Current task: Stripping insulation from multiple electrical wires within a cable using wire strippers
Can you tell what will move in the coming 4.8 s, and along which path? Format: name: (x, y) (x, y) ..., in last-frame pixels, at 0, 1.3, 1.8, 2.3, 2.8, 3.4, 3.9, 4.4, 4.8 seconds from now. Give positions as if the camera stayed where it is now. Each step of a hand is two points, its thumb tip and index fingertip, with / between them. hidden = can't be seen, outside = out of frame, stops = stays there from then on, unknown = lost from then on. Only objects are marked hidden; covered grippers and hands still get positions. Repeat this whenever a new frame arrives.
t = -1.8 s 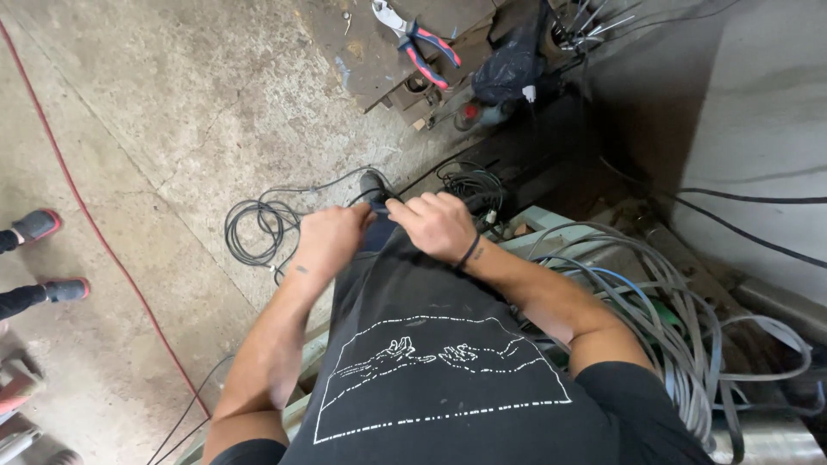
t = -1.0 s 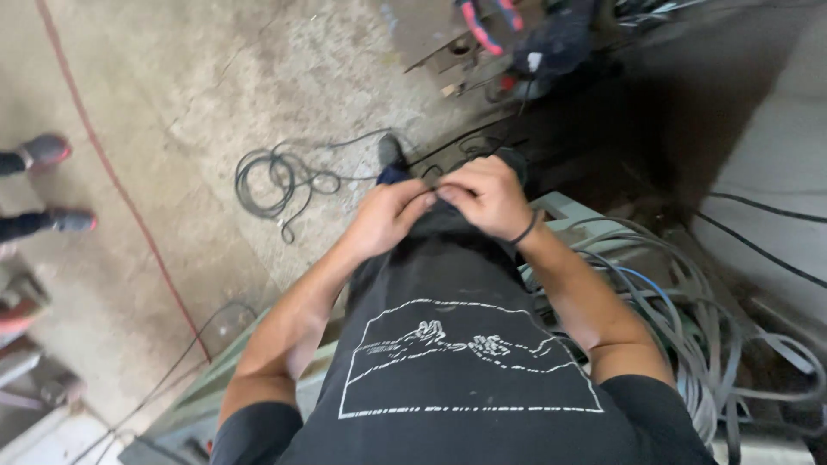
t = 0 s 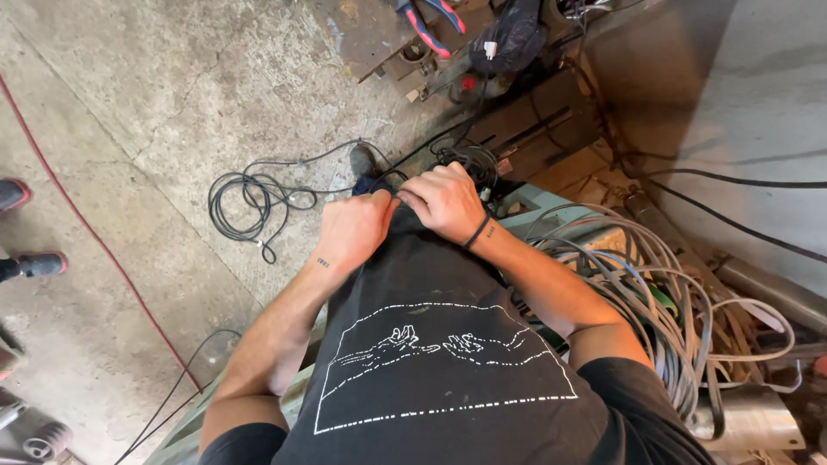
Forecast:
black electrical cable with colored inner wires: (395, 194) (401, 191) (409, 194) (389, 244) (390, 227) (376, 261) (385, 258) (372, 333) (369, 343)
left hand: (390, 207)/(377, 216) (398, 205)/(382, 217) (374, 234)/(412, 185) (375, 260)/(401, 234) (361, 234)/(355, 225) (351, 267)/(359, 270) (370, 292)/(385, 266) (356, 349)/(326, 351) (346, 358)/(319, 366)

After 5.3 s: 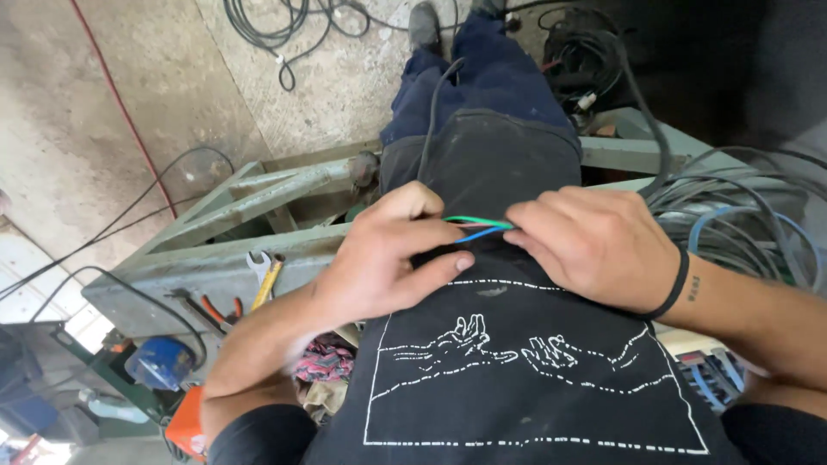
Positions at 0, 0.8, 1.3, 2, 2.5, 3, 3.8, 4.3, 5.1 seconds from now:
black electrical cable with colored inner wires: (481, 229) (484, 292) (496, 310) (482, 244) (526, 259) (549, 226) (498, 197) (488, 211) (497, 230)
cutting pliers with red and dark blue handles: hidden hidden hidden hidden hidden hidden outside (545, 168) (521, 204)
left hand: (461, 262)/(466, 241) (488, 318)/(427, 307) (486, 317)/(426, 316) (453, 245)/(446, 241) (503, 279)/(515, 252) (528, 223)/(544, 228) (489, 221)/(523, 194) (469, 216)/(515, 202) (489, 248)/(512, 233)
right hand: (514, 230)/(521, 220) (500, 297)/(519, 284) (532, 328)/(529, 306) (528, 262)/(515, 241) (569, 281)/(566, 266) (579, 231)/(590, 228) outside (593, 150)/(551, 95) (573, 154)/(526, 117)

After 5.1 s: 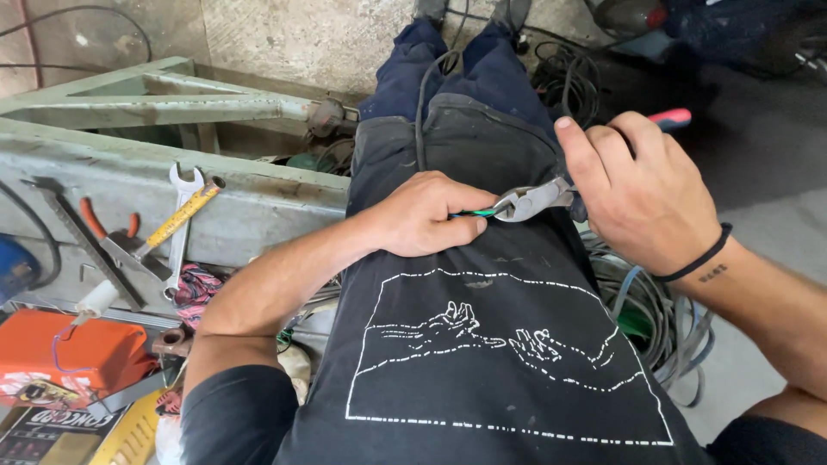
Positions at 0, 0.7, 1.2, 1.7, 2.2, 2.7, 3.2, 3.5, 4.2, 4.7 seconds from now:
black electrical cable with colored inner wires: (483, 212) (484, 194) (482, 193) (481, 197) (485, 195) (488, 201) (484, 222) (493, 206) (481, 191) (474, 187)
cutting pliers with red and dark blue handles: (569, 185) (572, 172) (562, 172) (558, 173) (550, 177) (546, 180) (659, 157) (635, 145) (559, 163) (555, 167)
left hand: (471, 226)/(495, 219) (471, 205)/(509, 199) (474, 206)/(492, 218) (470, 207)/(496, 217) (475, 206)/(508, 211) (482, 212)/(486, 228) (467, 237)/(497, 231) (480, 222)/(511, 212) (476, 205)/(503, 206) (467, 199)/(498, 203)
right hand: (581, 165)/(562, 113) (585, 139)/(578, 98) (573, 146)/(563, 103) (555, 141)/(555, 126) (548, 143)/(557, 142) (533, 152)/(553, 154) (579, 200)/(575, 176) (621, 202)/(611, 158) (577, 128)/(567, 96) (571, 133)/(567, 115)

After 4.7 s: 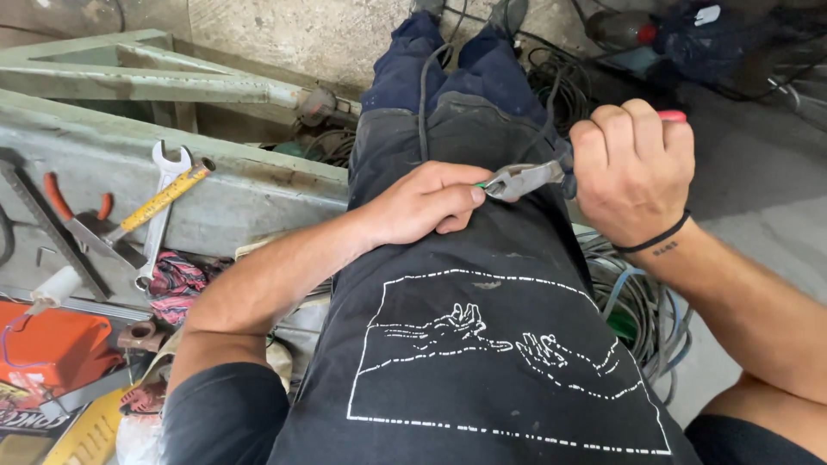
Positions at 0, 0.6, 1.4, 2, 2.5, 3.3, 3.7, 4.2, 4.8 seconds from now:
black electrical cable with colored inner wires: (482, 185) (483, 200) (482, 187) (485, 195) (487, 204) (485, 204) (487, 210) (483, 200) (481, 180)
cutting pliers with red and dark blue handles: (563, 168) (606, 164) (558, 162) (553, 174) (548, 184) (548, 188) (538, 194) (585, 181) (562, 162)
left hand: (475, 196)/(505, 201) (478, 221)/(501, 213) (474, 201)/(474, 211) (477, 207)/(470, 219) (482, 213)/(475, 233) (481, 215)/(481, 225) (482, 222)/(486, 226) (470, 214)/(496, 204) (491, 194)/(481, 200)
right hand: (581, 135)/(579, 118) (601, 192)/(593, 137) (569, 145)/(564, 100) (564, 153)/(562, 109) (551, 157)/(550, 138) (553, 156)/(555, 151) (540, 162)/(544, 164) (589, 179)/(590, 150) (571, 149)/(575, 96)

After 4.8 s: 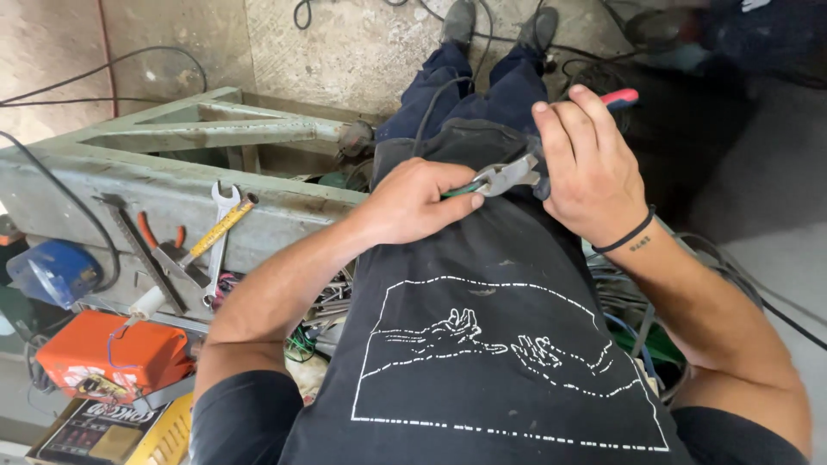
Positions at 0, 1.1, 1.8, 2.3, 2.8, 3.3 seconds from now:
black electrical cable with colored inner wires: (460, 190) (474, 195) (477, 196) (473, 202) (457, 211) (472, 204)
cutting pliers with red and dark blue handles: (538, 165) (548, 172) (545, 174) (536, 184) (716, 138) (555, 175)
left hand: (471, 202)/(463, 209) (472, 211)/(490, 215) (479, 210)/(484, 219) (477, 213)/(488, 221) (448, 228)/(470, 219) (472, 219)/(495, 202)
right hand: (548, 151)/(538, 101) (553, 146)/(547, 116) (550, 146)/(548, 129) (539, 163)/(539, 154) (669, 170)/(687, 137) (561, 154)/(550, 115)

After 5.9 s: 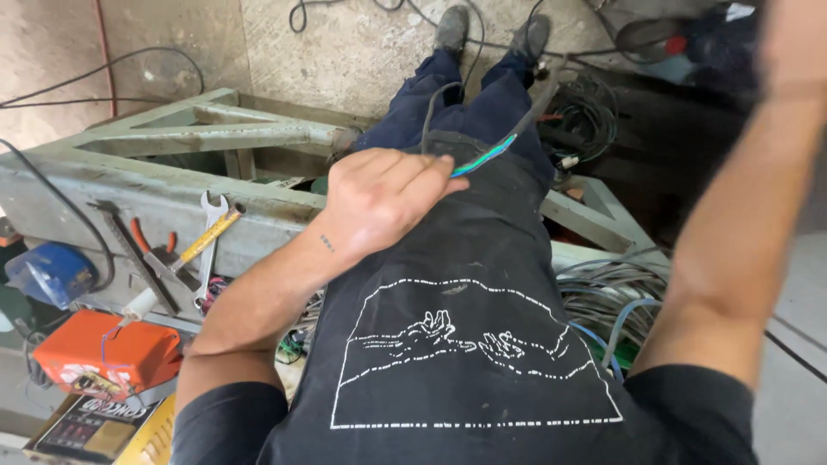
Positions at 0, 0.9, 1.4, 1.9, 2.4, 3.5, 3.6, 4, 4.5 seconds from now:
black electrical cable with colored inner wires: (481, 159) (463, 113) (459, 116) (453, 126) (483, 132) (512, 182) (516, 219) (524, 318) (511, 293)
left hand: (463, 180)/(453, 162) (431, 144)/(437, 155) (439, 151)/(439, 154) (409, 114)/(416, 122) (450, 115)/(461, 88) (500, 199)/(513, 169) (499, 229)/(517, 199) (507, 325)/(516, 303) (463, 287)/(469, 279)
right hand: (561, 120)/(568, 48) (477, 150)/(510, 148) (457, 153)/(467, 148) (477, 165)/(474, 154) (506, 155)/(491, 160) (522, 201)/(510, 217) (522, 240)/(517, 257) (542, 336)/(572, 335) (565, 324)/(576, 328)

